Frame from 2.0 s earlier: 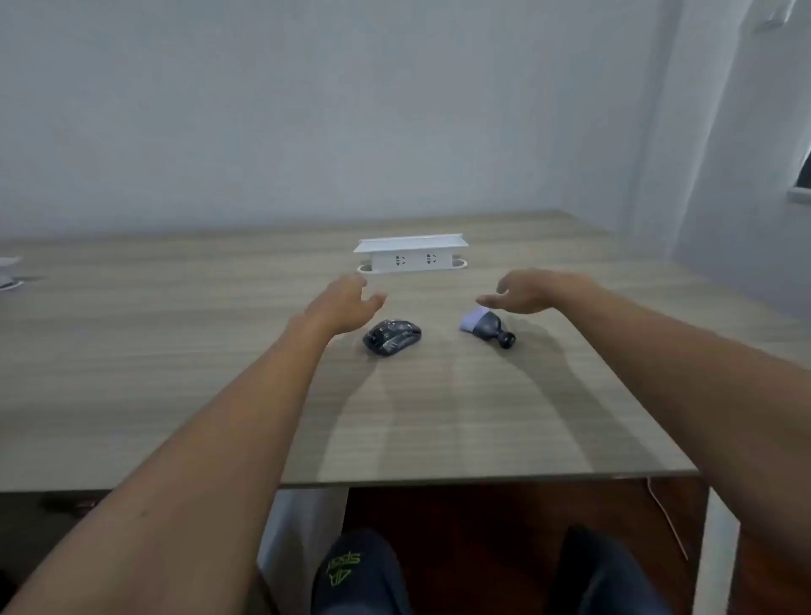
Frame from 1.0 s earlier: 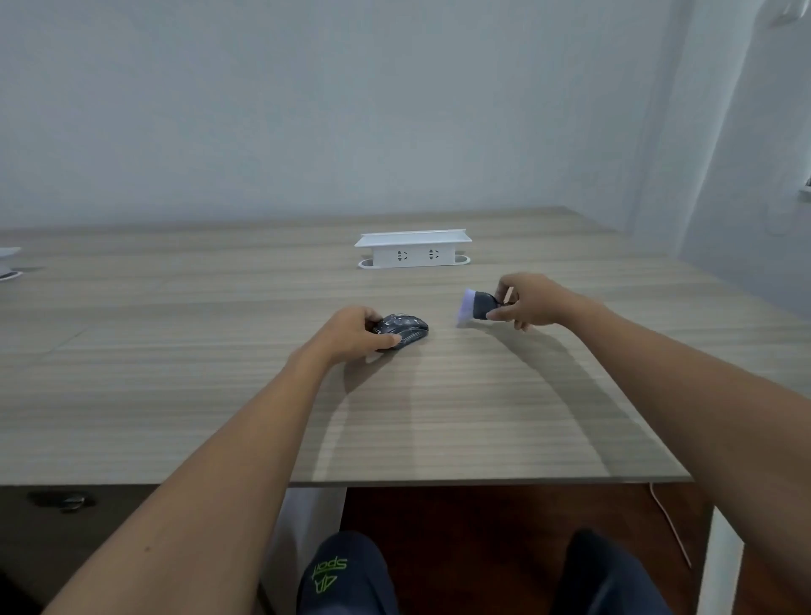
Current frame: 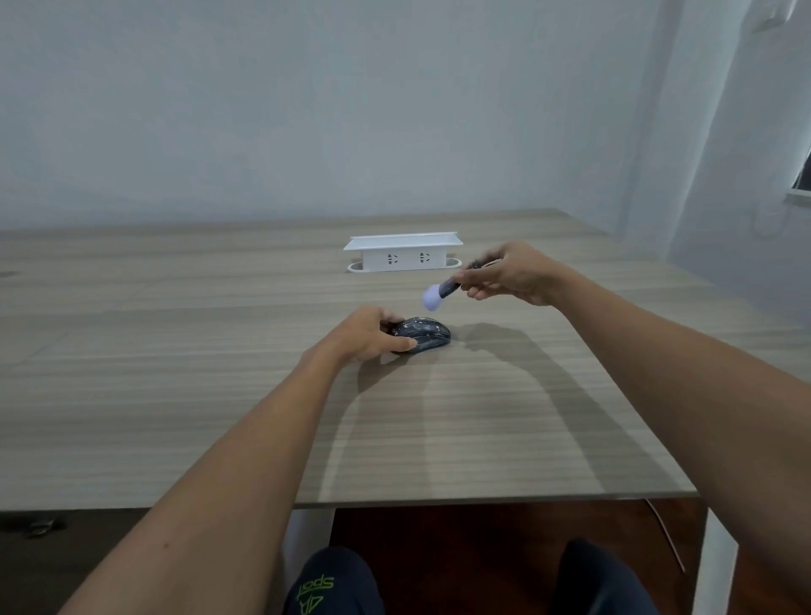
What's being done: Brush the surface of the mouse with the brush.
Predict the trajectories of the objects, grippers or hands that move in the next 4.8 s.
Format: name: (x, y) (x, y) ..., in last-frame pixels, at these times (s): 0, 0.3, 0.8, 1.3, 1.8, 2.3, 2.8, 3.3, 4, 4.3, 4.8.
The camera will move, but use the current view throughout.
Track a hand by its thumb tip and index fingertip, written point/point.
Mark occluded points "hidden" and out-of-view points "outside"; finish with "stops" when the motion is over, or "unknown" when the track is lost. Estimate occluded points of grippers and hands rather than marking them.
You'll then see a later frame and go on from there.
black brush with pale lavender bristles: (447, 288) (467, 293) (448, 294) (445, 300) (442, 299) (447, 299) (439, 298) (444, 299) (456, 304) (439, 301) (443, 303)
right hand: (457, 278)/(459, 281) (448, 265)/(477, 278) (450, 264)/(466, 288) (445, 279)/(454, 291) (441, 276)/(451, 292) (443, 278)/(454, 293) (435, 275)/(447, 289) (439, 277)/(452, 292) (457, 283)/(466, 299) (437, 278)/(451, 293) (445, 285)/(451, 294)

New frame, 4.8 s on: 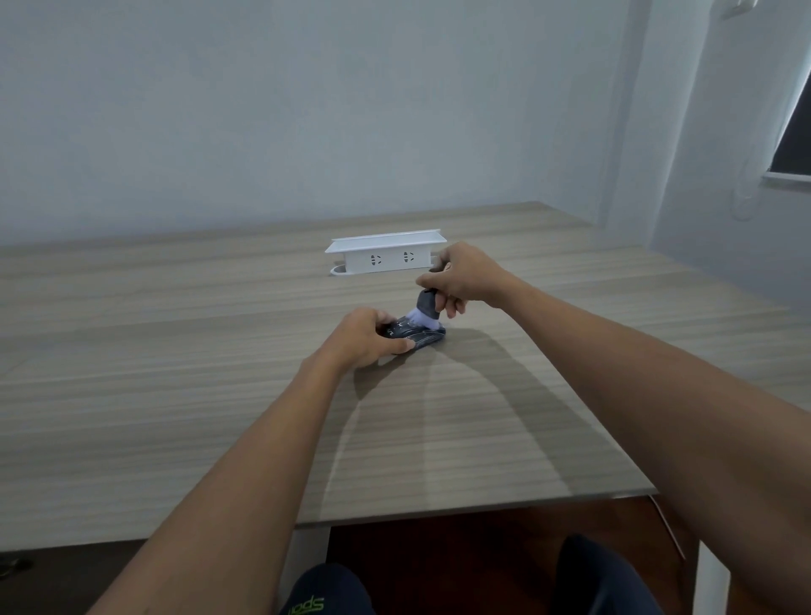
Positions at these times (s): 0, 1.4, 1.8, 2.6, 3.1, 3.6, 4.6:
black brush with pale lavender bristles: (428, 303) (437, 302) (453, 310) (417, 298) (423, 297) (410, 297) (444, 305)
right hand: (429, 284)/(435, 293) (437, 285)/(444, 297) (456, 293)/(461, 307) (410, 275)/(426, 282) (414, 275)/(431, 285) (403, 275)/(420, 285) (442, 284)/(451, 301)

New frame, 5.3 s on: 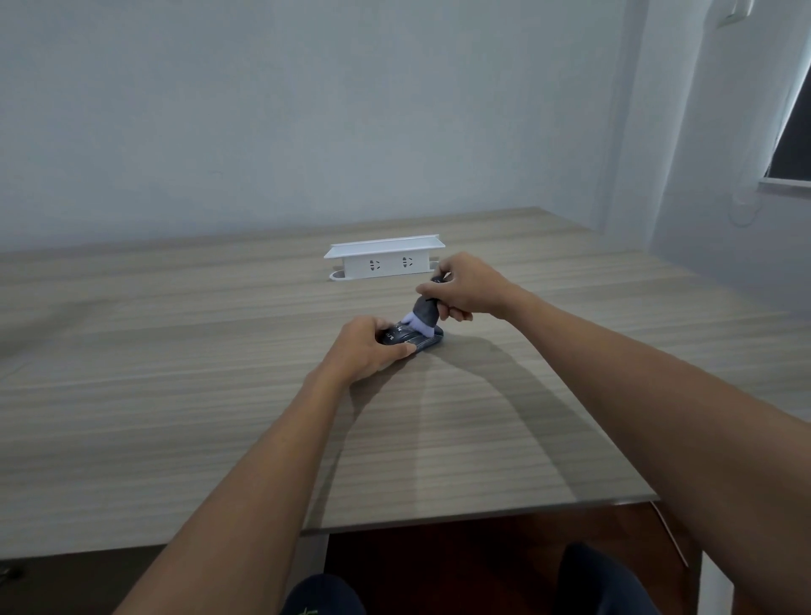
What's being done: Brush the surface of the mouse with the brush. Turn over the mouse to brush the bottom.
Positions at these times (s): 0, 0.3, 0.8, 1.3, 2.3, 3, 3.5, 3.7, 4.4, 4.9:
black brush with pale lavender bristles: (427, 311) (445, 313) (448, 314) (449, 315) (436, 308) (422, 306) (445, 307) (449, 310) (442, 307) (447, 318)
left hand: (411, 346)/(402, 337) (412, 345)/(403, 336) (412, 347)/(402, 338) (413, 345)/(402, 336) (412, 346)/(403, 337) (411, 346)/(402, 340) (412, 345)/(399, 337) (413, 345)/(396, 342) (388, 329)/(385, 340) (419, 337)/(404, 336)
right hand: (426, 288)/(437, 299) (447, 294)/(453, 307) (453, 298)/(458, 312) (450, 297)/(458, 306) (422, 292)/(440, 304) (417, 286)/(432, 300) (450, 286)/(458, 303) (458, 291)/(461, 309) (440, 287)/(455, 305) (459, 303)/(457, 321)

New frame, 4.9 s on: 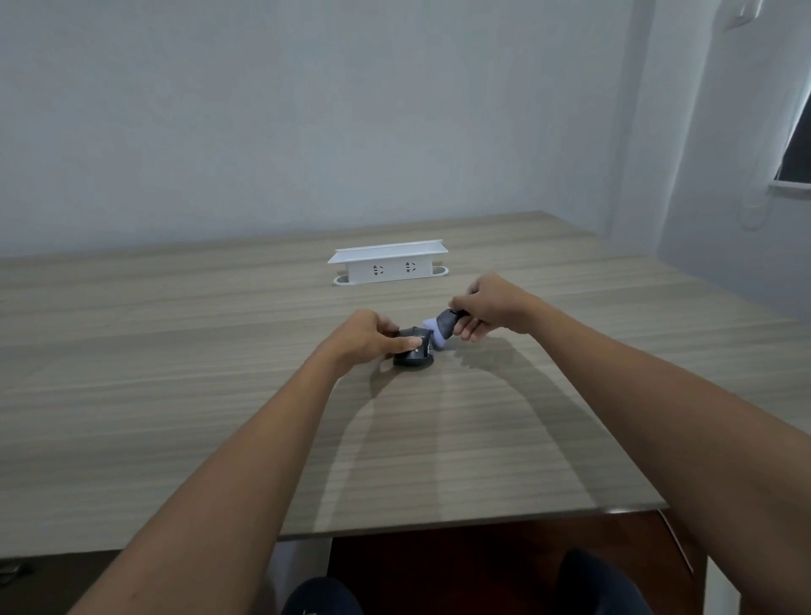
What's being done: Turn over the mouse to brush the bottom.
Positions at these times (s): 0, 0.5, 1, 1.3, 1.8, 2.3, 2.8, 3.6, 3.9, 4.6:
black brush with pale lavender bristles: (447, 323) (447, 324) (437, 327) (445, 326) (437, 331) (431, 337) (437, 329) (431, 334) (428, 336) (430, 326)
left hand: (419, 341)/(405, 341) (402, 336)/(395, 326) (399, 336)/(395, 325) (399, 335)/(394, 325) (399, 335)/(394, 325) (400, 335)/(396, 326) (400, 335)/(395, 326) (400, 335)/(397, 327) (400, 336)/(402, 332) (399, 336)/(397, 326)
right hand: (459, 309)/(457, 326) (455, 320)/(459, 333) (448, 321)/(449, 336) (455, 321)/(458, 336) (449, 327)/(448, 342) (445, 327)/(439, 345) (446, 325)/(453, 329) (454, 330)/(448, 329) (444, 333)/(442, 330) (441, 323)/(440, 322)

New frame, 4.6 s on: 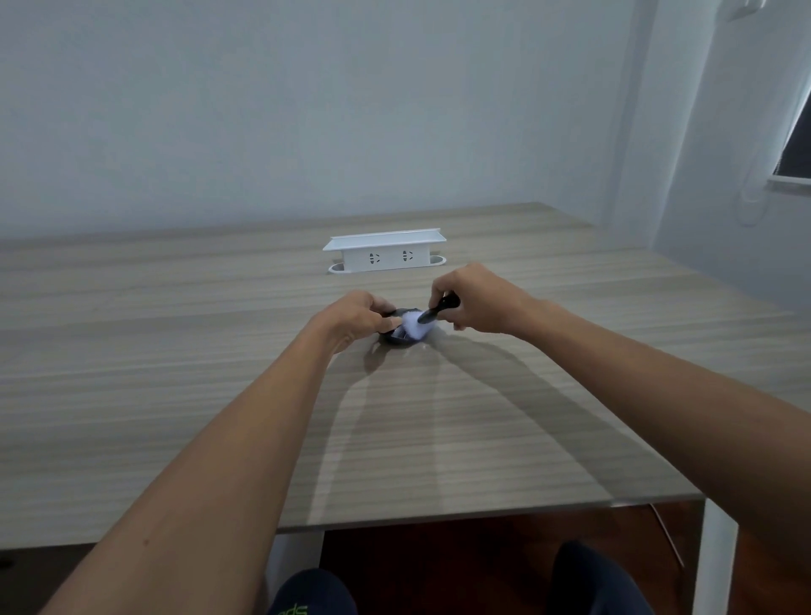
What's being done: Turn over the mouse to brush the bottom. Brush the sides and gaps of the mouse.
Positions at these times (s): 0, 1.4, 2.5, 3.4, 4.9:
black brush with pale lavender bristles: (428, 316) (424, 317) (438, 312) (450, 296) (427, 299)
left hand: (395, 325)/(394, 316) (395, 327)/(395, 317) (393, 327)/(391, 315) (393, 326)/(393, 315) (381, 340)/(379, 302)
right hand: (440, 313)/(439, 312) (429, 317)/(431, 315) (440, 312)/(442, 307) (452, 295)/(460, 295) (432, 284)/(432, 290)

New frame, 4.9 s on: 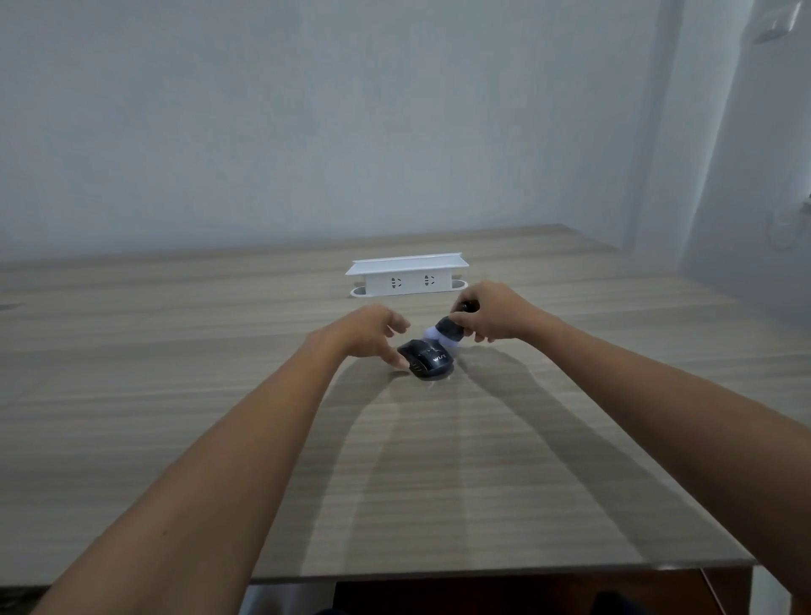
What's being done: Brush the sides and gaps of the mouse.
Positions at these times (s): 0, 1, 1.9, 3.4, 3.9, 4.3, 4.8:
black computer mouse: (426, 358) (433, 363) (442, 363) stops
left hand: (405, 370)/(402, 329) (427, 375)/(422, 361) (442, 385)/(429, 365) (439, 378)/(440, 359) (440, 378)/(447, 359) (440, 379)/(437, 360) (439, 378)/(439, 358)
right hand: (457, 314)/(457, 320) (443, 297)/(456, 308) (434, 316)/(456, 320) (453, 315)/(460, 325) (451, 323)/(463, 333) (457, 327)/(474, 336) (453, 325)/(473, 329)

